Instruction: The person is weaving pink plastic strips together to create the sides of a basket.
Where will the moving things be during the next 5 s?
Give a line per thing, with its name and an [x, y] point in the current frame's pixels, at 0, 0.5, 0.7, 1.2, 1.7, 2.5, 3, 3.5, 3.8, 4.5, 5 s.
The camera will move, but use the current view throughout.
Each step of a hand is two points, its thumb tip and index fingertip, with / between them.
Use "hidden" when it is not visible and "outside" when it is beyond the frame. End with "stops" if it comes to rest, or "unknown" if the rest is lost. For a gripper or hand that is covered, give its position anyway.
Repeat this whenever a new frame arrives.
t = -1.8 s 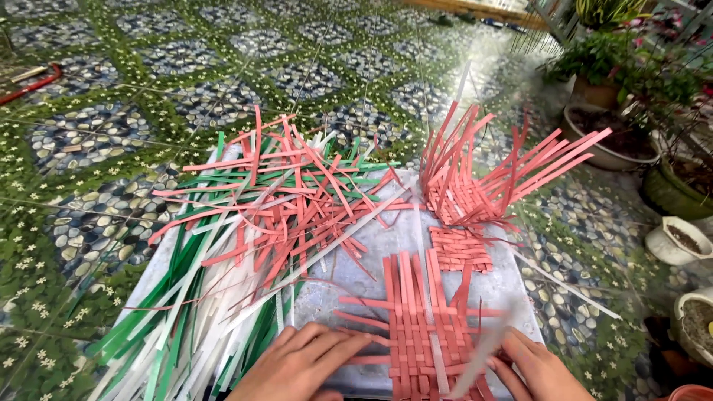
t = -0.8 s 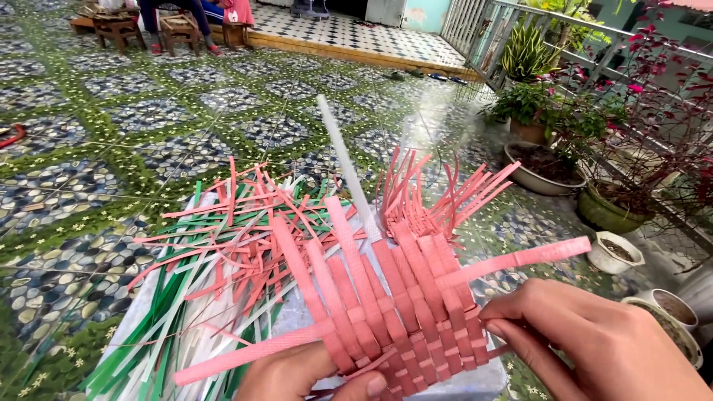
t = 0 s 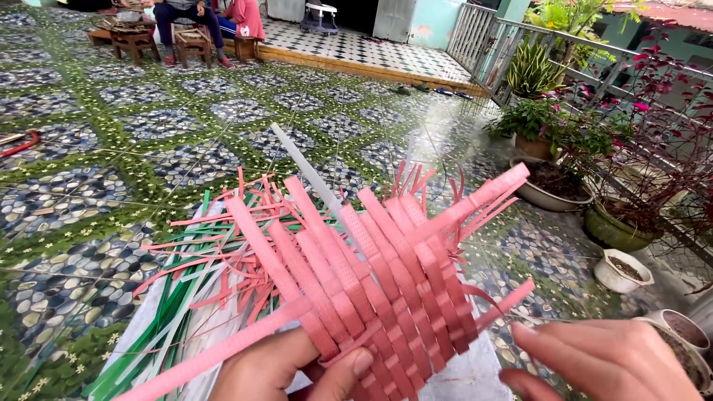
pink woven panel with a white strip: [390, 310] [420, 280] [421, 284] [418, 298] [422, 302] [429, 302] [431, 304] [430, 309] [431, 305] [429, 306] [426, 307]
left hand: [363, 361]/[371, 323] [382, 308]/[390, 305] [386, 309]/[406, 289] [383, 321]/[405, 296] [384, 324]/[410, 298] [387, 329]/[412, 308] [385, 327]/[402, 311] [386, 323]/[398, 316] [387, 323]/[406, 309] [382, 321]/[401, 313] [380, 320]/[397, 317]
right hand: [517, 372]/[517, 333] [501, 320]/[520, 240] [489, 308]/[500, 220] [504, 295]/[518, 219] [500, 302]/[511, 226] [500, 313]/[513, 266] [497, 315]/[514, 274] [504, 318]/[512, 272] [499, 315]/[514, 276] [491, 332]/[502, 274] [517, 324]/[497, 319]

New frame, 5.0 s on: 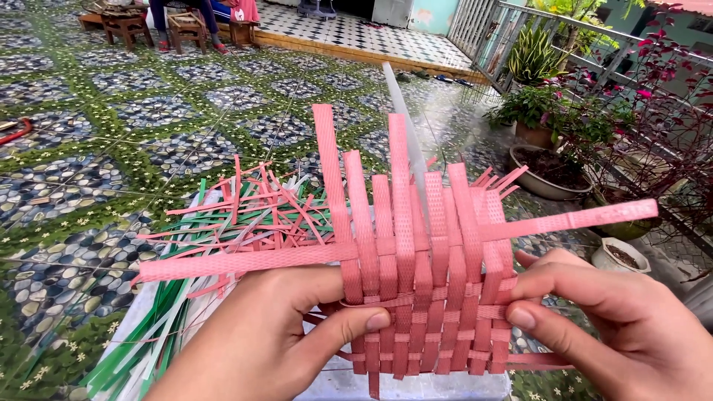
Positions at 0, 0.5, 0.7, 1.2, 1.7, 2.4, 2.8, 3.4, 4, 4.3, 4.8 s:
pink woven panel with a white strip: [426, 299] [435, 299] [428, 295] [425, 310] [426, 322] [437, 320] [446, 319] [449, 314] [440, 303] [432, 298] [431, 302]
left hand: [378, 314]/[396, 310] [390, 318]/[408, 309] [381, 312]/[399, 305] [379, 319]/[400, 312] [381, 332]/[402, 320] [387, 335]/[408, 323] [398, 336]/[421, 325] [399, 329]/[412, 323] [390, 323]/[394, 319] [379, 309]/[384, 313] [377, 318]/[379, 322]
right hand: [520, 316]/[499, 310] [506, 315]/[520, 325] [508, 330]/[509, 316] [539, 355]/[496, 333] [544, 387]/[517, 349] [534, 375]/[527, 346] [520, 356]/[525, 341] [515, 353]/[519, 337] [528, 322]/[512, 325] [538, 334]/[490, 319] [534, 339]/[491, 333]

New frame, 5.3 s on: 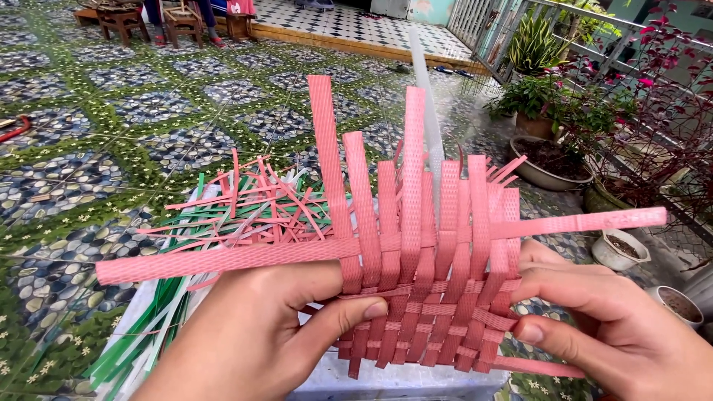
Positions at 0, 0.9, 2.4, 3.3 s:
pink woven panel with a white strip: [426, 290] [426, 286] [492, 278] [508, 281]
left hand: [374, 310]/[375, 310] [379, 309]/[379, 306] [294, 242]/[285, 206] [446, 314]/[421, 268]
right hand: [522, 326]/[490, 312] [491, 293]/[476, 303] [527, 316]/[505, 310] [525, 321]/[506, 331]

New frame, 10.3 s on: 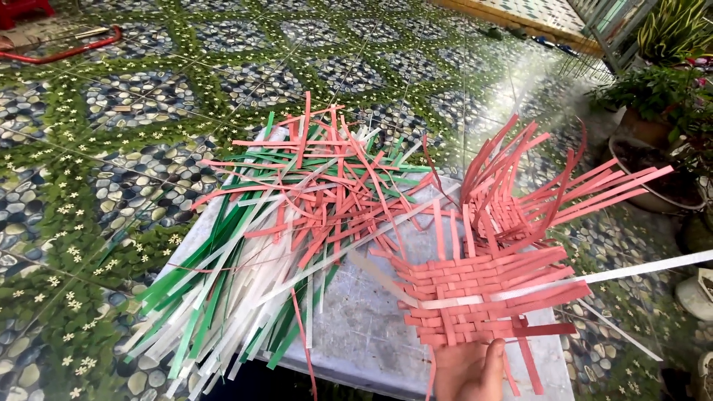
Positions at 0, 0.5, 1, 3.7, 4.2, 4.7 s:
pink woven panel with a white strip: hidden hidden [425, 330] outside hidden hidden

